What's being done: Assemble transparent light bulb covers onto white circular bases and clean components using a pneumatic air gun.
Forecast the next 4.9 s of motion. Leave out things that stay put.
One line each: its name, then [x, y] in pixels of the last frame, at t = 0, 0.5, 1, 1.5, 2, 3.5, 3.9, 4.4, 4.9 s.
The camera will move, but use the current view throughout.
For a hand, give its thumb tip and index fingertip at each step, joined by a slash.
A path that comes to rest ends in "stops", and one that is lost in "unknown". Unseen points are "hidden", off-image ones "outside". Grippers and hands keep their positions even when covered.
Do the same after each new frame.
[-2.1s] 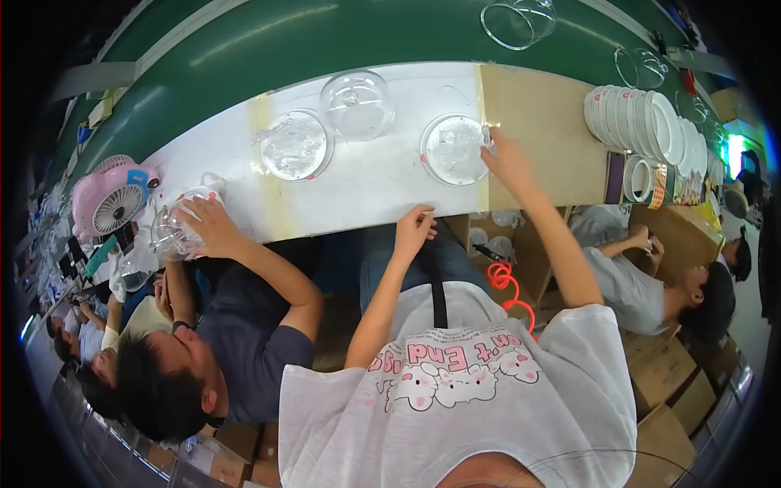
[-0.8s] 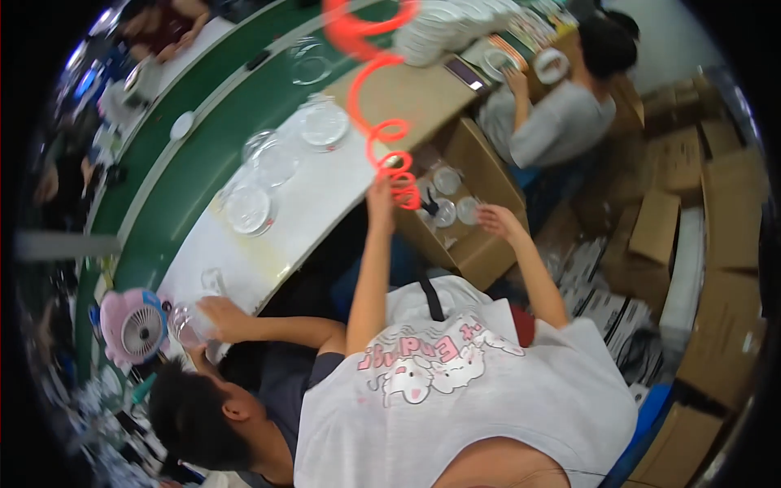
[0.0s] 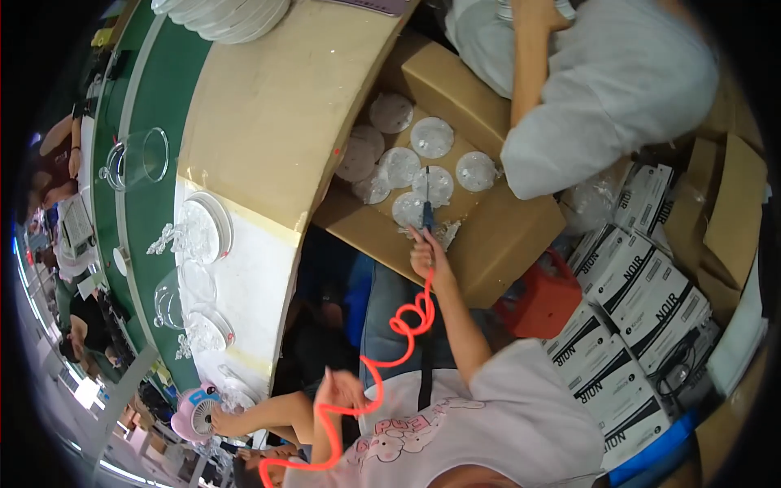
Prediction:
blue air gun with coiled red hose: [428, 217] [449, 258] [436, 237] [452, 279] [460, 291] [472, 277] [476, 279] [508, 284] [500, 302]
clear ornament on white disc: [354, 161] [366, 168] [379, 175] [392, 182] [392, 197] [234, 166] [234, 160] stops
left hand: [318, 368]/[358, 391] [389, 179]/[378, 179] [388, 183]/[374, 177] [370, 183]/[391, 172] [367, 197]/[389, 185] [197, 184]/[212, 162] [189, 190]/[205, 181] [438, 228]/[446, 230] [463, 250]/[462, 239]
right hand: [427, 232]/[410, 227] [451, 295]/[463, 272] [429, 285]/[437, 269] [452, 316]/[459, 299] [471, 315]/[474, 303] [472, 299]/[475, 298] [475, 304]/[480, 302] [504, 313]/[505, 307] [505, 336]/[504, 319]

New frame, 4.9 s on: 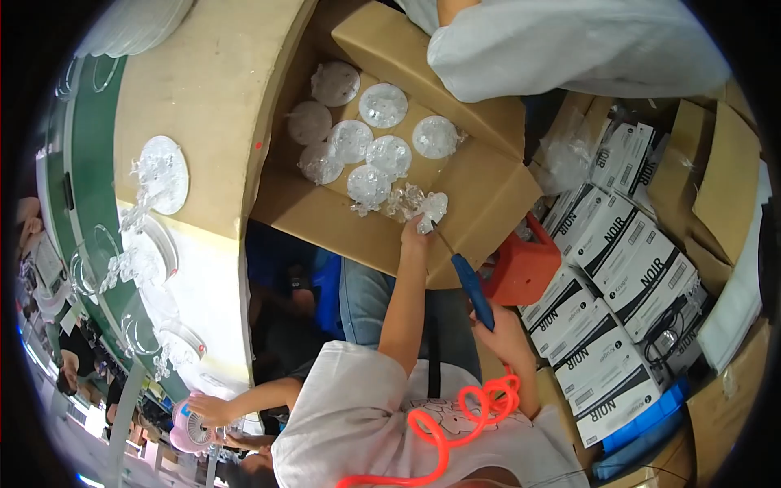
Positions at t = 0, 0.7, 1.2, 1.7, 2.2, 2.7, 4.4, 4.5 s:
blue air gun with coiled red hose: [472, 288] [439, 275] [449, 277] [470, 281] [463, 270] [466, 266] [434, 280] [431, 281]
clear ornament on white disc: [422, 207] [374, 199] [370, 194] [284, 217] [214, 76] [213, 83] stops
clear ornament on white disc: [369, 185] [369, 185] [369, 185] [369, 185] [369, 185] [369, 185] [341, 175] [340, 175]
left hand: [433, 222]/[431, 210] [380, 202]/[352, 180] [376, 202]/[347, 181] [300, 227]/[251, 199] [217, 93]/[176, 104] [378, 205]/[373, 200] [327, 174]/[329, 163] [326, 172]/[328, 162]
right hand: [481, 321]/[478, 303] [451, 302]/[451, 291] [456, 306]/[455, 295] [476, 319]/[467, 305] [465, 307]/[457, 291] [463, 300]/[458, 285] [438, 308]/[442, 293] [436, 310]/[439, 295]

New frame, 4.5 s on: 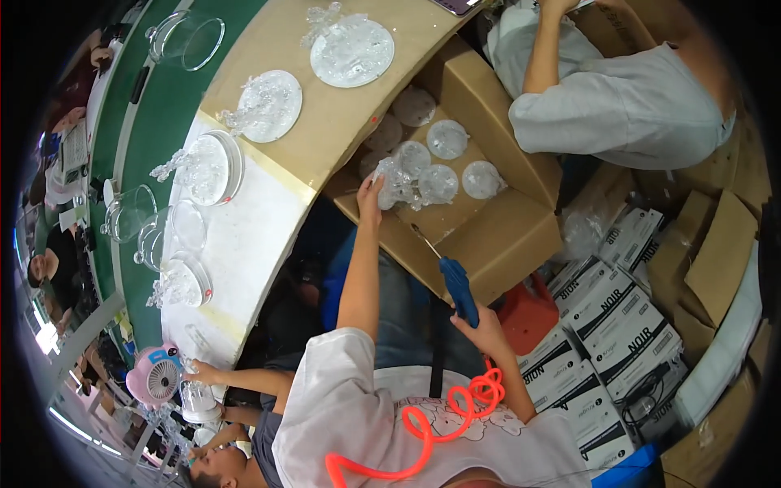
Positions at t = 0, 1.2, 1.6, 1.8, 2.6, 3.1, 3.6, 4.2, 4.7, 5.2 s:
blue air gun with coiled red hose: [458, 289] [468, 294] [482, 276] [466, 288] [467, 291] [491, 289] [480, 276] [468, 276] [460, 267] [485, 284]
clear ornament on white disc: [393, 182] [402, 190] [412, 194] [403, 194] [254, 214] stops
clear ornament on white disc: [438, 184] [438, 184] [438, 184] [438, 184] [438, 184] [438, 184] [434, 192] [411, 200] [402, 204] [334, 173]
left hand: [381, 175]/[384, 168] [381, 177]/[389, 173] [389, 180]/[398, 177] [382, 179]/[390, 176] [213, 236]/[211, 226] [444, 195]/[444, 203] [427, 206]/[418, 192] [397, 214]/[399, 200] [396, 219]/[396, 199] [306, 177]/[301, 144]
right hand: [457, 315]/[461, 303] [468, 322]/[468, 313] [480, 303]/[480, 298] [464, 315]/[466, 307] [465, 320]/[462, 316] [483, 318]/[481, 312] [473, 305]/[473, 303] [466, 302]/[469, 297] [463, 299]/[466, 292] [483, 316]/[478, 306]

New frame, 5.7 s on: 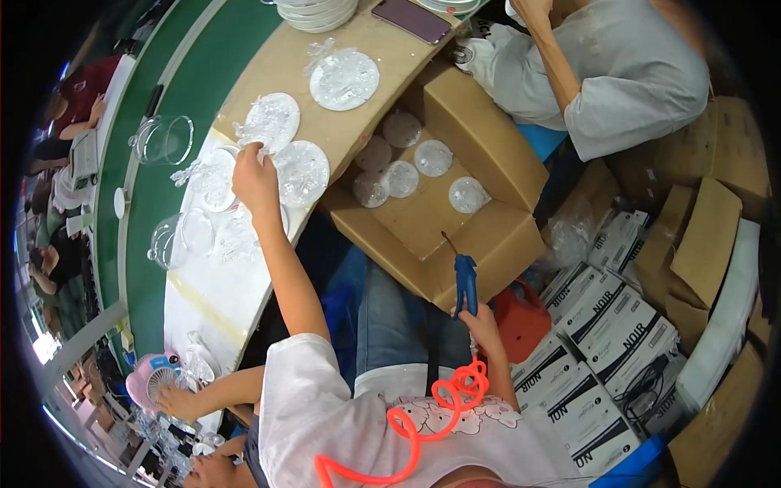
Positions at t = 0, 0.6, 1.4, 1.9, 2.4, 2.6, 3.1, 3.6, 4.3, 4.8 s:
blue air gun with coiled red hose: [465, 282] [484, 293] [441, 282] [457, 275] [457, 279] [457, 277] [418, 236] [349, 233] hidden hidden
clear ornament on white disc: [467, 195] [470, 193] [415, 219] [414, 229] [410, 220] [400, 213] [315, 282] [254, 340] [226, 327] [222, 346]
left hand: [264, 157]/[260, 145] [461, 200]/[466, 180] [413, 216]/[409, 210] [410, 231]/[411, 223] [404, 219]/[402, 211] [392, 213]/[388, 204] [299, 293]/[291, 282] [237, 332]/[232, 326] [213, 332]/[211, 327] [217, 347]/[214, 343]
right hand: [461, 313]/[457, 305] [476, 321]/[472, 311] [442, 305]/[443, 301] [458, 299]/[459, 294] [460, 303]/[461, 301] [457, 298]/[460, 299] [417, 238]/[423, 245] [322, 112]/[330, 104] outside outside

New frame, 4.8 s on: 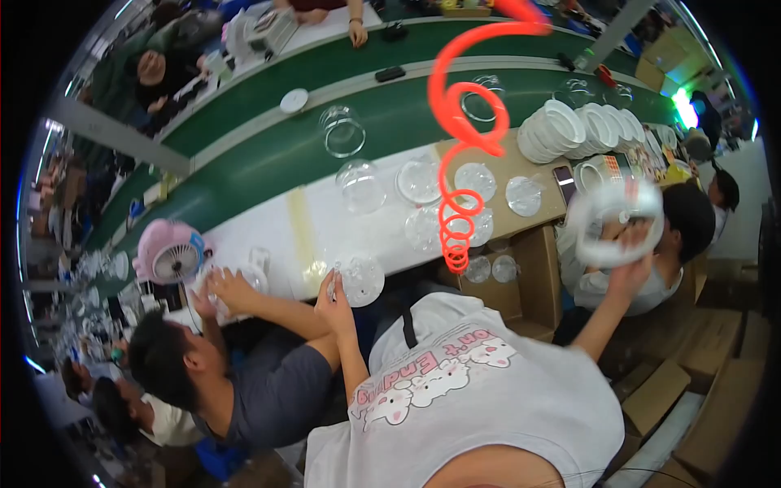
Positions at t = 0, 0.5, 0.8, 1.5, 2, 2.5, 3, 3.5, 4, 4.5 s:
clear ornament on white disc: [359, 279] [340, 332] [341, 302] [337, 280] [344, 278] [343, 256] [340, 252] [334, 263] [335, 262] [342, 256]
white ring base: [616, 223] [365, 268] [359, 255] [333, 265] [333, 265] [346, 260] stops
left hand: [338, 277]/[333, 271] [343, 345]/[336, 334] [365, 313]/[360, 298] [370, 273]/[365, 257] [336, 285]/[355, 267] [359, 278]/[336, 274] [375, 272]/[331, 254] [393, 266]/[350, 257] [392, 265]/[351, 253] [391, 264]/[353, 251]
right hand: [638, 235]/[633, 220] [388, 241]/[386, 241] [351, 223]/[351, 223] [386, 267]/[377, 251] [379, 257]/[370, 248] [376, 240]/[388, 237] [380, 231]/[397, 218] stops

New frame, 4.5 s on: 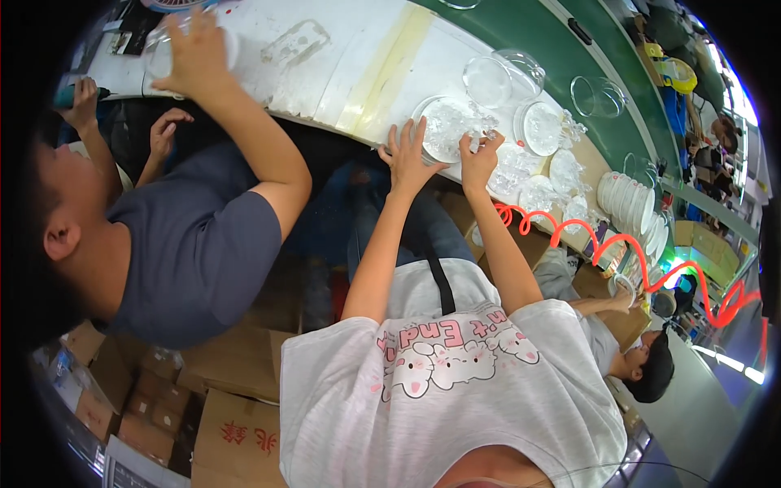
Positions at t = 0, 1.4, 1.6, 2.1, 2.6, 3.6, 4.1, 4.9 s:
clear ornament on white disc: [510, 168] [510, 168] [510, 168] [510, 168] [509, 165] [465, 148] [459, 145] [456, 142]
clear ornament on white disc: [449, 129] [286, 39] stops
white ring base: [439, 129] [304, 40] stops
white ring base: [642, 207] [641, 209] [653, 228] [529, 290] [430, 154] [444, 142] stops
left hand: [443, 165]/[420, 119] [427, 162]/[414, 131] [430, 168]/[417, 138] [497, 226]/[501, 192] [415, 160]/[403, 142] [436, 177]/[417, 123] stops
right hand: [463, 134]/[488, 131] [627, 206]/[628, 205] [646, 225]/[645, 223] [562, 276]/[549, 264] [505, 172]/[527, 165] [485, 159]/[488, 147] [462, 158]/[465, 146] [458, 159]/[460, 145]

